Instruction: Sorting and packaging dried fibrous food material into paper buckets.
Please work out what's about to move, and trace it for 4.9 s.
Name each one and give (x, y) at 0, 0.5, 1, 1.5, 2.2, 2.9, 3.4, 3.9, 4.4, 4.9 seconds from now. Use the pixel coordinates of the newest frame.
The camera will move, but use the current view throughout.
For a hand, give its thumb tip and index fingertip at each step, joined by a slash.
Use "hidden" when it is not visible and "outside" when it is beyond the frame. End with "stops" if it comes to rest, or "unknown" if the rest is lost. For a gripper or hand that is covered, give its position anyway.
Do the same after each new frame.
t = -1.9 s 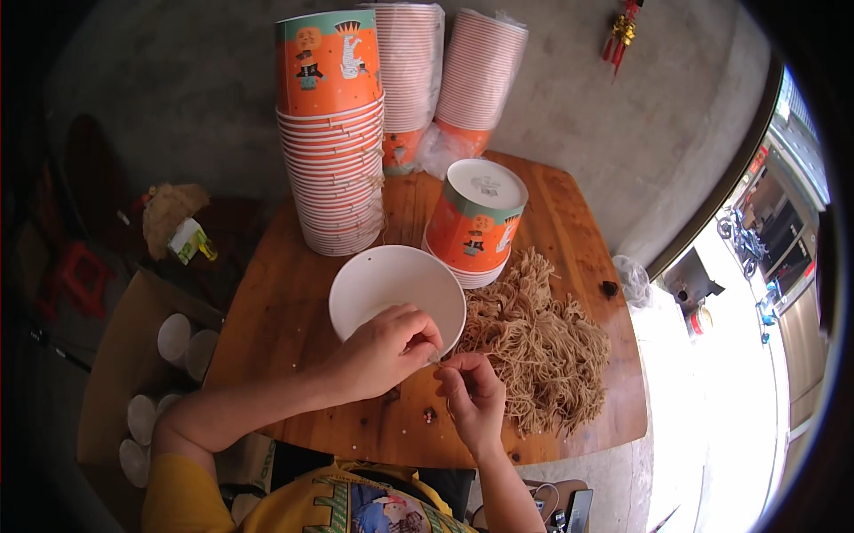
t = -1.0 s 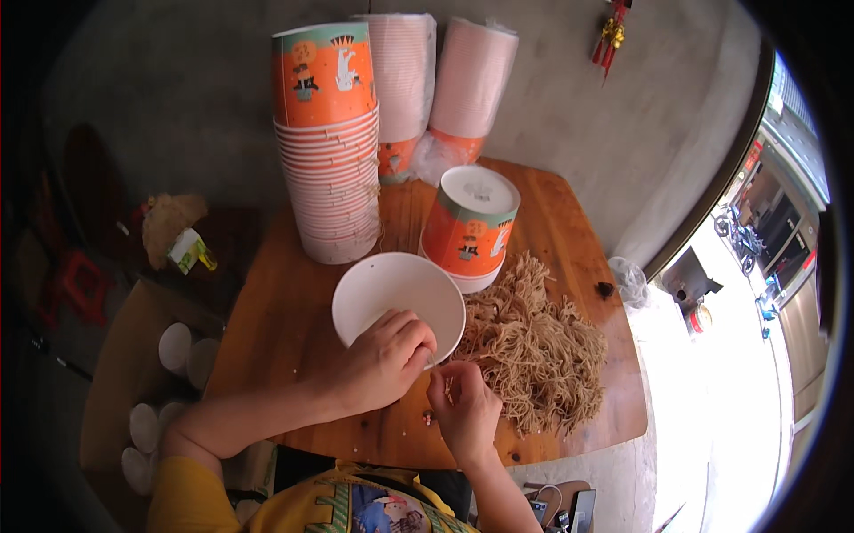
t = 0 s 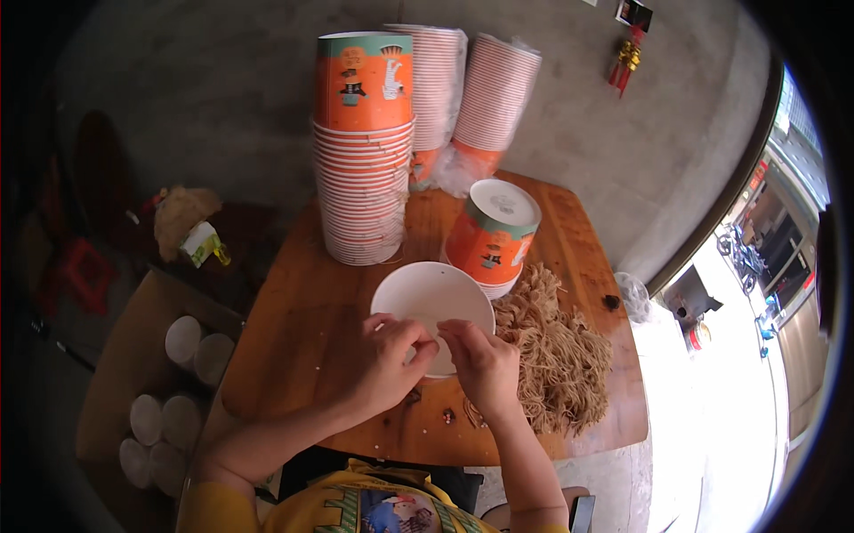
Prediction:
orange paper bucket: (432, 317) (449, 331) (437, 337) (432, 328) (440, 323) (429, 323) (415, 324) (412, 322) (412, 322) (407, 328)
strand of tan twine: (435, 338) (445, 349) (504, 331) (498, 334) (467, 369) (470, 324) (457, 322) (454, 314) (429, 352) (451, 307)
left hand: (434, 352)/(428, 347) (412, 366)/(407, 362) (384, 320)/(376, 321) (394, 291)/(412, 291) (482, 373)/(476, 381) (428, 360)/(452, 333) (409, 351)/(433, 319) (443, 375)/(446, 359) (426, 364)/(426, 359) (413, 366)/(429, 328)
right hand: (454, 335)/(451, 327) (464, 322)/(461, 326) (585, 334)/(582, 320) (571, 351)/(573, 345) (521, 368)/(521, 360) (485, 377)/(491, 373) (476, 368)/(475, 362) (457, 356)/(459, 348) (439, 373)/(444, 368) (449, 363)/(456, 357)

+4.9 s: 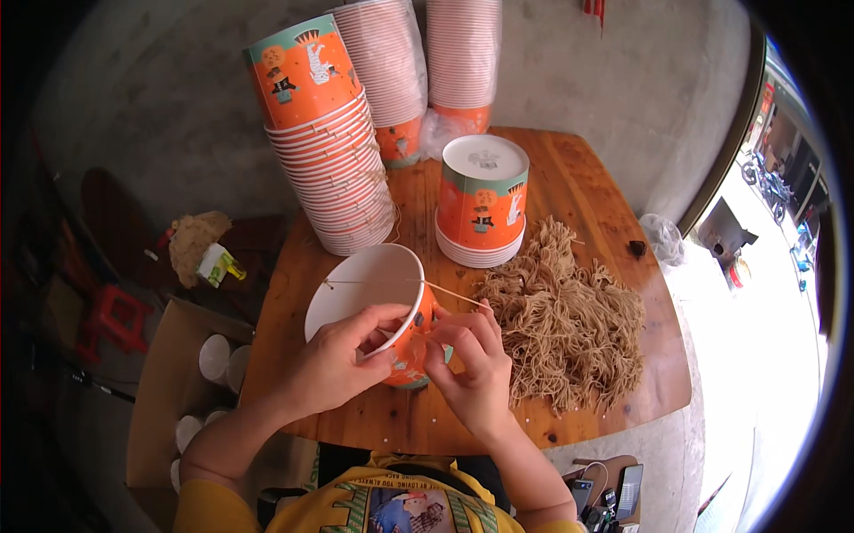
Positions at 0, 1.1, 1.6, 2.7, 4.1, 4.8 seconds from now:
orange paper bucket: (378, 314) (400, 321) (405, 322) (413, 321) (423, 316) (422, 307)
strand of tan twine: (426, 282) (476, 316) (477, 311) (489, 330) (484, 340) (476, 337)
left hand: (393, 353)/(405, 310) (453, 350)/(450, 346) (456, 323)/(453, 327) (485, 336)/(489, 347) (475, 356)/(475, 321) (470, 349)/(476, 313)
right hand: (435, 344)/(438, 338) (466, 360)/(473, 351) (501, 335)/(500, 321) (503, 325)/(506, 314) (502, 349)/(499, 341) (484, 351)/(489, 342)

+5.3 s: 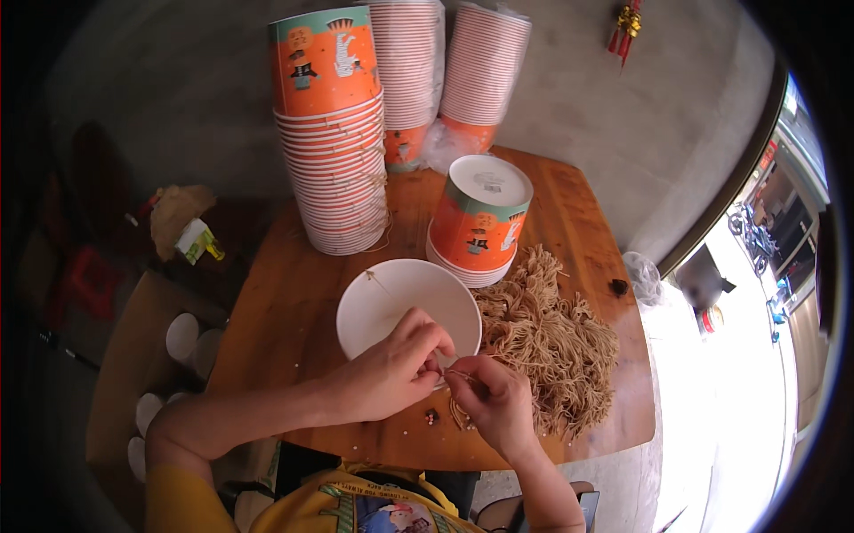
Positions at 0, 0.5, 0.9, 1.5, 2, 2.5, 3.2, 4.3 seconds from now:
strand of tan twine: (444, 368) (457, 374) (457, 372) (466, 368) (463, 359) (465, 361) stops
left hand: (433, 375)/(448, 351) (449, 380)/(456, 368) (448, 373)/(450, 364) (450, 373)/(450, 353) (452, 373)/(455, 341) (453, 376)/(460, 348) (445, 365)/(451, 357) (440, 368)/(447, 355)
right hand: (449, 382)/(456, 370) (463, 385)/(470, 381) (464, 383)/(470, 374) (464, 378)/(472, 372) (463, 380)/(474, 362) (462, 377)/(470, 368) (471, 380)/(474, 374) (470, 382)/(477, 377)

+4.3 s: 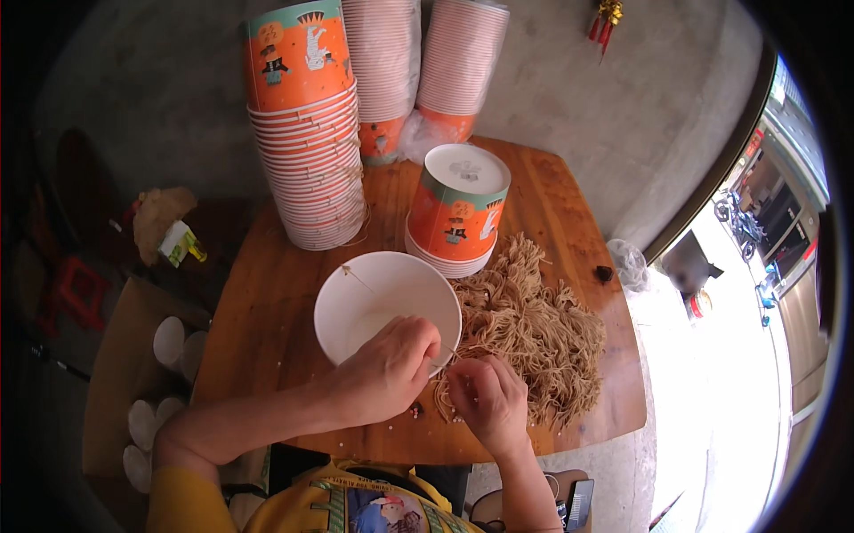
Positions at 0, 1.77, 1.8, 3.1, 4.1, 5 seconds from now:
orange paper bucket: (387, 317) (293, 283) (285, 257) (298, 54) stops
orange paper bucket: (458, 204) (458, 204) (458, 204) (447, 195) (444, 106) (335, 280)
left hand: (422, 361)/(428, 348) (257, 149)/(268, 138) (249, 118)/(262, 111) (234, 130)/(244, 118) (405, 217)/(413, 179) (357, 337)/(371, 312)
right hand: (454, 375)/(461, 369) (396, 365)/(393, 263) (381, 328)/(388, 211) (451, 195)/(463, 165) (534, 151)/(550, 122) (481, 355)/(478, 342)

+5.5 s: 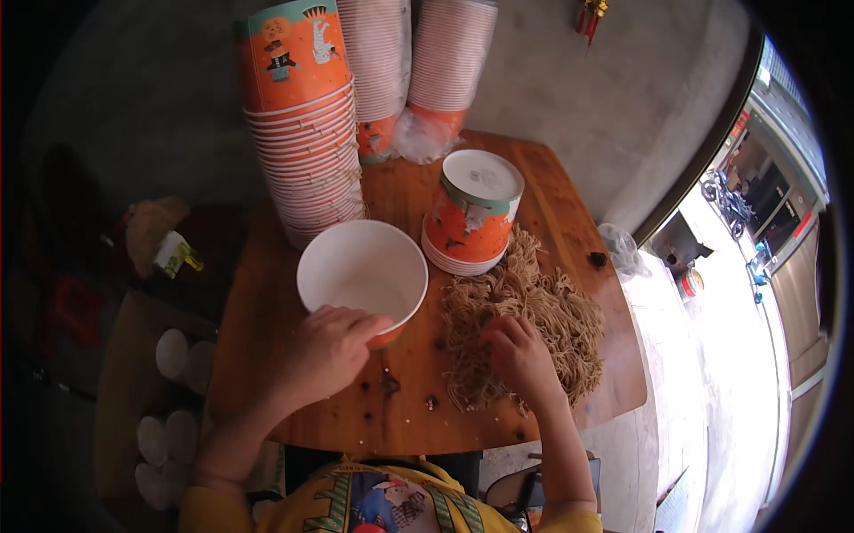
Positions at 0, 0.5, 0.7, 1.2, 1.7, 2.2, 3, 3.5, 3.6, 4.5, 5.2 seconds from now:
orange paper bucket: (363, 281) (357, 285) (358, 286) (351, 277) (344, 278) (360, 277) (359, 276) (360, 275) (359, 274) (356, 277) (366, 281)
strand of tan twine: hidden hidden (453, 367) (400, 420) (385, 319) (393, 322) (396, 325) (392, 323) (391, 323) (414, 298) (417, 290)
left hand: (358, 342)/(378, 322) (298, 318)/(305, 322) (307, 327)/(325, 320) (380, 331)/(387, 300) (366, 328)/(374, 304) (388, 324)/(402, 304) (383, 328)/(382, 313) (382, 325)/(393, 303) (386, 323)/(393, 304) (401, 270)/(399, 276) (417, 301)/(419, 303)
right hand: (497, 348)/(489, 337) (495, 348)/(484, 335) (458, 365)/(450, 354) (291, 509)/(280, 500) (390, 323)/(400, 323) (398, 326)/(404, 324) (402, 322)/(404, 325) (403, 317)/(407, 318) (402, 316)/(408, 317) (419, 309)/(429, 296) (423, 260)/(410, 259)

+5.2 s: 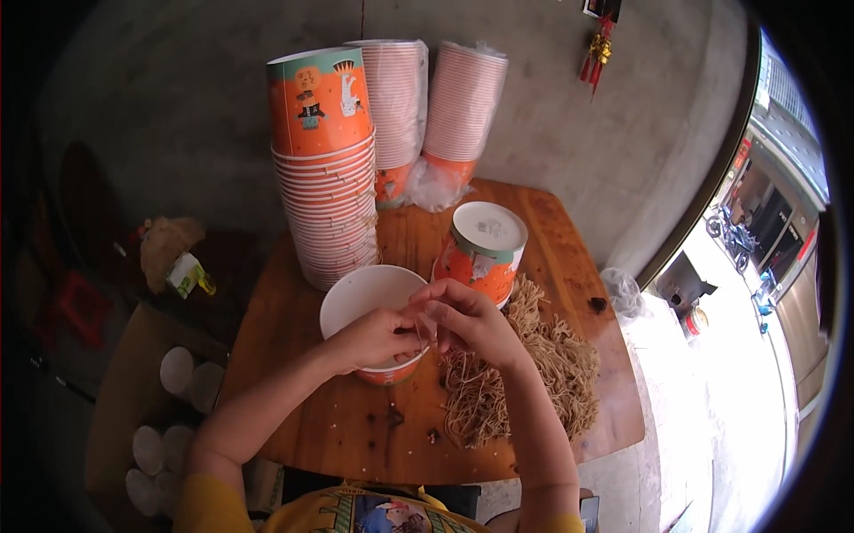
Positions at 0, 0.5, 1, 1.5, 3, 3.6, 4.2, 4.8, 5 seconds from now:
strand of tan twine: (424, 333) (432, 333) (428, 346) (438, 346) (441, 340) (436, 352) (443, 362) stops
left hand: (424, 343)/(426, 345) (428, 341)/(429, 348) (425, 334)/(431, 335) (433, 352)/(435, 348) (428, 346)/(433, 325) (425, 353)/(445, 330) (417, 359)/(424, 345) stops
right hand: (432, 307)/(420, 305) (436, 344)/(438, 333) (428, 351)/(436, 349) (443, 349)/(449, 349) (443, 346)/(454, 328) (436, 357)/(444, 356) (432, 364)/(440, 359) stops

